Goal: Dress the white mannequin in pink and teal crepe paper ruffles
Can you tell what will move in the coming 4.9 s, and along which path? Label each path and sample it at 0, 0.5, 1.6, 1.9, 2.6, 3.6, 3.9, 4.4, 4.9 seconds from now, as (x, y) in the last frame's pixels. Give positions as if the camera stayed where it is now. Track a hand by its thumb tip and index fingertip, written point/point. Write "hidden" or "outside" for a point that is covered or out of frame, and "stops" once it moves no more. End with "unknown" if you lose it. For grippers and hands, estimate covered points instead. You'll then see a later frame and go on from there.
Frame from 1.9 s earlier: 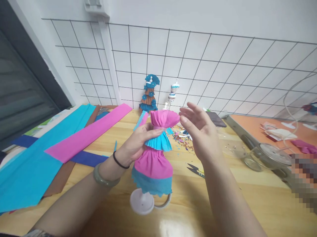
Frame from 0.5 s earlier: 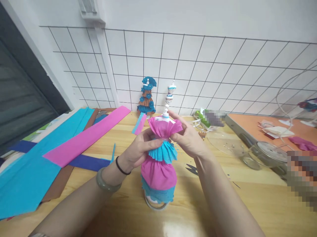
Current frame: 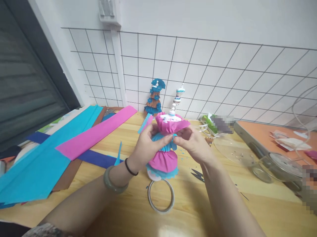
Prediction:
white mannequin in pink and teal paper dress: (165, 145) (162, 140) (161, 144) (166, 137) (172, 144) (140, 124) (136, 121) (134, 118) (151, 120)
roll of white double-sided tape: (161, 196) (161, 196) (161, 196) (161, 196) (161, 196) (153, 195) (149, 189) (154, 187) (157, 183)
left hand: (173, 136)/(167, 126) (169, 139)/(163, 131) (171, 138)/(166, 130) (170, 137)/(165, 120) (173, 149)/(175, 129) (137, 108)/(139, 112) (131, 105)/(132, 109) (130, 103)/(127, 102) (156, 125)/(151, 113)
right hand: (173, 139)/(172, 113) (159, 135)/(191, 113) (164, 135)/(193, 107) (166, 137)/(178, 109) (161, 154)/(162, 131) (148, 158)/(147, 159) (153, 148)/(149, 147) (155, 166)/(148, 151) (161, 165)/(155, 158)

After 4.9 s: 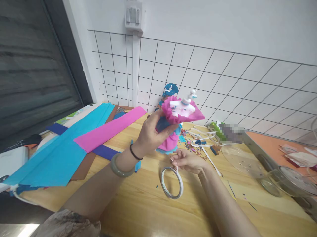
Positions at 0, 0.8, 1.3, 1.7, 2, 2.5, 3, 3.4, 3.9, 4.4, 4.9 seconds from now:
white mannequin in pink and teal paper dress: (173, 123) (164, 122) (167, 124) (168, 124) (169, 124) (170, 126) (169, 128) (169, 128) (174, 141) (174, 143) (178, 146)
roll of white double-sided tape: (172, 182) (198, 208) (254, 224) (277, 227) (283, 231) (280, 233) (272, 230) (275, 231) stops
left hand: (177, 127)/(173, 116) (168, 116)/(162, 108) (171, 119)/(166, 110) (173, 121)/(168, 111) (174, 121)/(169, 112) (174, 122)/(169, 112) (175, 123)/(170, 114) (175, 123)/(171, 114) (180, 127)/(177, 122) (181, 129)/(177, 124) (184, 137)/(182, 126)
right hand: (174, 166)/(167, 159) (221, 207)/(231, 188) (277, 223)/(290, 212) (280, 214)/(302, 209) (280, 215)/(310, 215) (287, 213)/(297, 206) (276, 207)/(281, 201) (284, 209)/(295, 208) (208, 170)/(205, 160) (167, 170)/(165, 169) (170, 174)/(167, 174)

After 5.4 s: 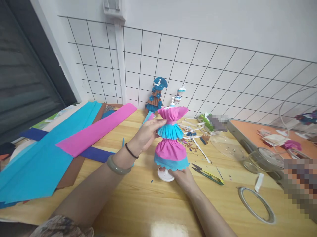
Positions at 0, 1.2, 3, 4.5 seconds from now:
white mannequin in pink and teal paper dress: (170, 138) (183, 135) hidden (161, 124)
left hand: (168, 121)/(171, 122) (165, 124)/(163, 114) (143, 104)/(139, 104) (157, 121)/(152, 106)
right hand: (165, 167)/(163, 168) (172, 159)/(168, 158) unknown

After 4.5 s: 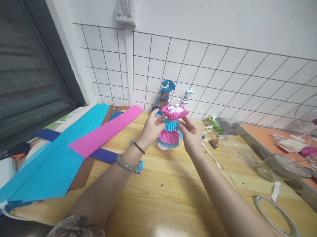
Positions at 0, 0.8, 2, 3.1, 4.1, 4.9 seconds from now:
narrow teal crepe paper strip: (139, 167) (139, 167) (139, 167) (139, 167) (146, 144) (170, 162)
left hand: (167, 124)/(161, 109) (165, 134)/(166, 119) (154, 123)/(150, 117) (143, 138)/(146, 133) (143, 149)/(145, 133) (162, 160)/(162, 147)
right hand: (178, 124)/(181, 112) (171, 146)/(170, 149) (173, 157)/(171, 161) (173, 159)/(169, 162) (173, 160)/(171, 167) (182, 160)/(179, 152)

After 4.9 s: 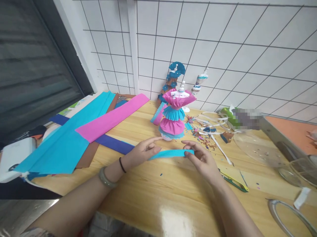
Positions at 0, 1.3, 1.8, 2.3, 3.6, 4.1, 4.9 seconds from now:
narrow teal crepe paper strip: (171, 153) (182, 150) (182, 149) (182, 151) (162, 157) (169, 150) (159, 145)
left hand: (162, 150)/(164, 138) (161, 158)/(156, 158) (161, 157)/(158, 158) (160, 165)/(159, 161) (156, 149)/(160, 144) (158, 143)/(162, 144) (151, 134)/(149, 137)
right hand: (184, 152)/(182, 144) (217, 138)/(222, 135) (217, 139)/(222, 136) (219, 139)/(224, 136) (162, 166)/(160, 153) (171, 154)/(168, 168) (167, 158)/(164, 158)

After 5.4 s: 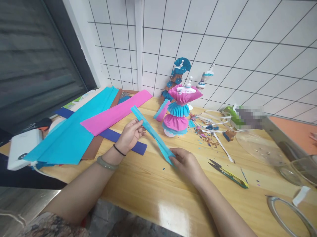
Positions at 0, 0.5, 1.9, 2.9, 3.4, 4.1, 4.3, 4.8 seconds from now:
narrow teal crepe paper strip: (158, 139) (160, 144) (158, 139) (156, 140) (157, 138) (159, 134) (160, 132) (167, 130)
left hand: (144, 121)/(143, 122) (154, 131)/(150, 127) (162, 143)/(163, 132) (154, 138)/(157, 130) (151, 130)/(154, 130) (142, 123)/(147, 121) (142, 121)/(145, 122) (145, 123)/(147, 121)
right hand: (172, 157)/(167, 155) (174, 152)/(171, 151) (170, 151)/(169, 152) (171, 149)/(172, 152) (175, 150)/(177, 155) (183, 145)/(182, 146) (185, 144)/(185, 144) (204, 140)/(206, 139)

